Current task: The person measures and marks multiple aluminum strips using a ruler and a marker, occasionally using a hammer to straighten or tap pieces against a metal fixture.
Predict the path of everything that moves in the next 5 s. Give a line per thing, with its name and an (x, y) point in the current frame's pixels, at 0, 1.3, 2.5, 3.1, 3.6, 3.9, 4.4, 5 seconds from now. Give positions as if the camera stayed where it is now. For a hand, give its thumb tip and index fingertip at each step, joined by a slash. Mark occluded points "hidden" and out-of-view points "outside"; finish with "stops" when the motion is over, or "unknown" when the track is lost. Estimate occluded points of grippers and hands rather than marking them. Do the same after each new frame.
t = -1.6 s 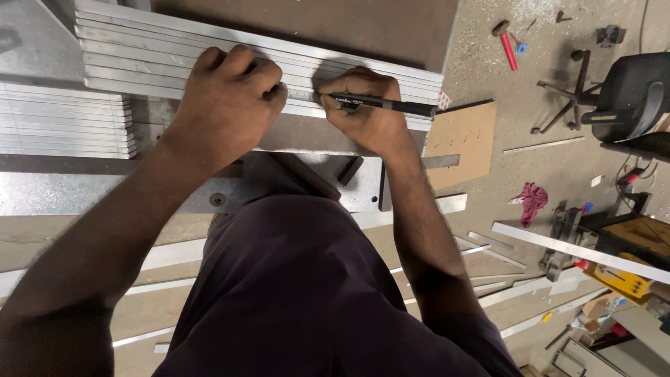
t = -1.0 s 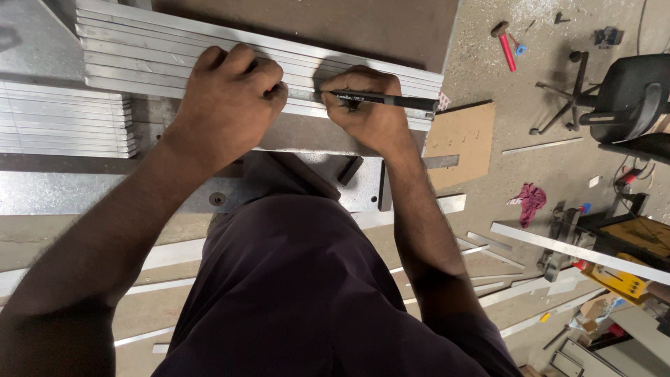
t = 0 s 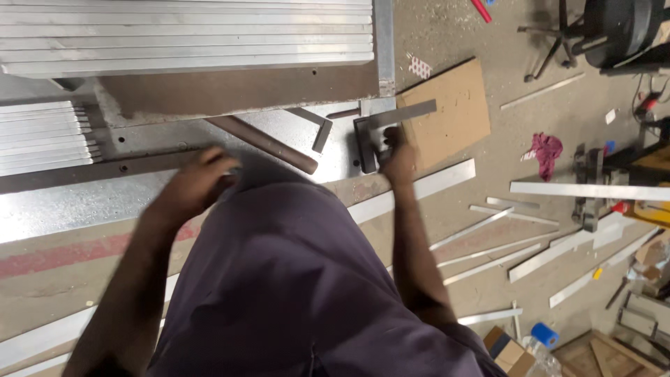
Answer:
black marker pen: (377, 152) (407, 55) (397, 47) (400, 44) (423, 19) (407, 5) (403, 10) (426, 44)
large steel try square: (389, 116) (342, 6) (337, 10) (341, 10) (337, 9) stops
left hand: (236, 179)/(234, 166) (330, 80)/(331, 44) (325, 79)/(331, 45) (330, 79)/(336, 46) (324, 61)/(334, 50) (313, 83)/(331, 54) (311, 85)/(327, 55) (311, 84)/(332, 51)
right hand: (385, 132)/(388, 124) (369, 53)/(391, 18) (362, 52)/(377, 18) (365, 50)/(382, 16) outside outside (364, 0)/outside (372, 38)/(373, 41)

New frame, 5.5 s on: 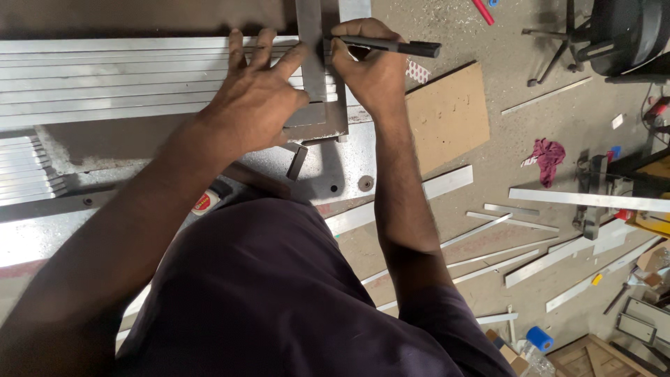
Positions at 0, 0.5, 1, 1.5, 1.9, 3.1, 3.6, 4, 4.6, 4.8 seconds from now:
black marker pen: (383, 44) (382, 45) (380, 76) (375, 117) (388, 62) (398, 102) (439, 146) (308, 136) (282, 113) (283, 114)
large steel try square: (312, 53) (312, 55) (311, 54) (312, 56) (317, 55) (321, 52) (294, 96) (187, 76) (189, 61) (189, 61)
left hand: (279, 140)/(297, 107) (281, 140)/(300, 108) (279, 140)/(300, 105) (279, 143)/(298, 107) (283, 140)/(302, 109) (295, 145)/(307, 106) (258, 183)/(265, 150) (161, 160)/(170, 136) (173, 140)/(185, 123) (174, 140)/(184, 120)
right hand: (335, 41)/(338, 29) (336, 45)/(337, 34) (334, 75)/(335, 63) (340, 116)/(340, 105) (345, 47)/(348, 32) (376, 85)/(379, 61) (413, 116)/(426, 99) (271, 136)/(285, 92) (257, 119)/(253, 70) (256, 118)/(254, 70)

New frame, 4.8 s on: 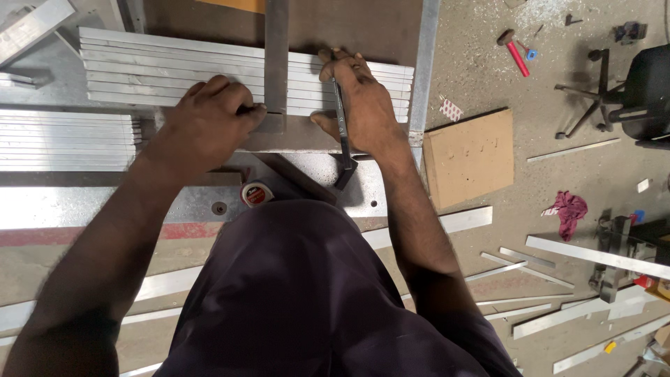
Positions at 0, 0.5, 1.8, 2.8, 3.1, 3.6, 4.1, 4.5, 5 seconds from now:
black marker pen: (341, 117) (340, 115) (333, 79) (328, 116) (338, 130) (341, 69) (339, 91) (336, 112) (360, 120)
left hand: (249, 126)/(260, 111) (250, 135)/(273, 108) (245, 150)/(267, 115) (244, 149)/(270, 109) (245, 148)/(268, 108) (248, 144)/(271, 113) (246, 144)/(271, 110) (251, 147)/(273, 109) (244, 134)/(274, 103)
right hand: (316, 118)/(325, 77) (315, 119)/(323, 76) (298, 61)/(293, 53) (295, 102)/(290, 96) (300, 119)/(296, 115) (298, 65)/(300, 57) (299, 88)/(299, 77) (299, 110)/(298, 97) (312, 119)/(312, 111)

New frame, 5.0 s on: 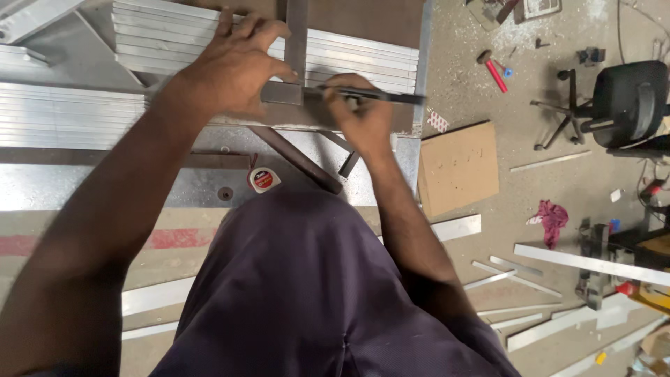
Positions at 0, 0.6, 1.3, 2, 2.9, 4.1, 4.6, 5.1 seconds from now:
black marker pen: (372, 95) (381, 188) (366, 203) (361, 205) (352, 195) (408, 191) (432, 191) (417, 190)
large steel try square: (296, 38) (367, 100) (391, 166) (388, 160) (398, 162) stops
white and red tape measure: (264, 179) (264, 178) (263, 178) (276, 193) (332, 183) (271, 171) (241, 169) (251, 199)
left hand: (261, 110)/(291, 80) (335, 175)/(334, 146) (274, 190)/(275, 173) (285, 197)/(278, 181) (310, 177)/(311, 167) (292, 168)/(286, 170) (253, 159)/(249, 168) (273, 191)/(267, 180)
right hand: (328, 94)/(327, 87) (343, 183)/(360, 142) (361, 201)/(368, 190) (357, 192)/(369, 185) (324, 199)/(330, 167) (388, 182)/(390, 181) (412, 181)/(414, 178) (395, 183)/(396, 182)

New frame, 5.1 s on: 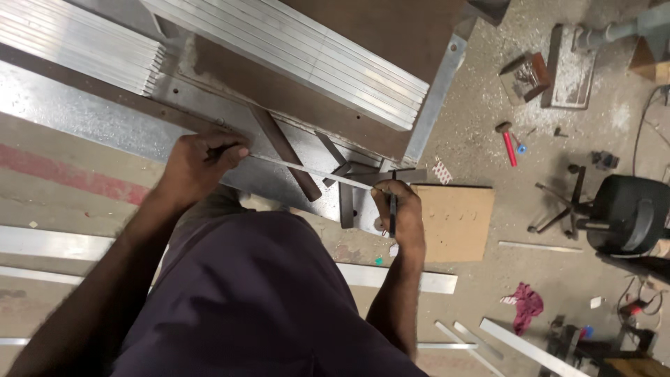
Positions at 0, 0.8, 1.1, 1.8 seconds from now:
black marker pen: (393, 206) (325, 204) (330, 187) (368, 80)
white and red tape measure: (220, 152) (142, 74) (126, 65) outside
left hand: (244, 150)/(244, 141) (157, 83)/(173, 75) (145, 74)/(161, 66) outside
right hand: (373, 191)/(375, 192) (311, 179)/(317, 176) (315, 166)/(320, 158) (360, 68)/(365, 58)

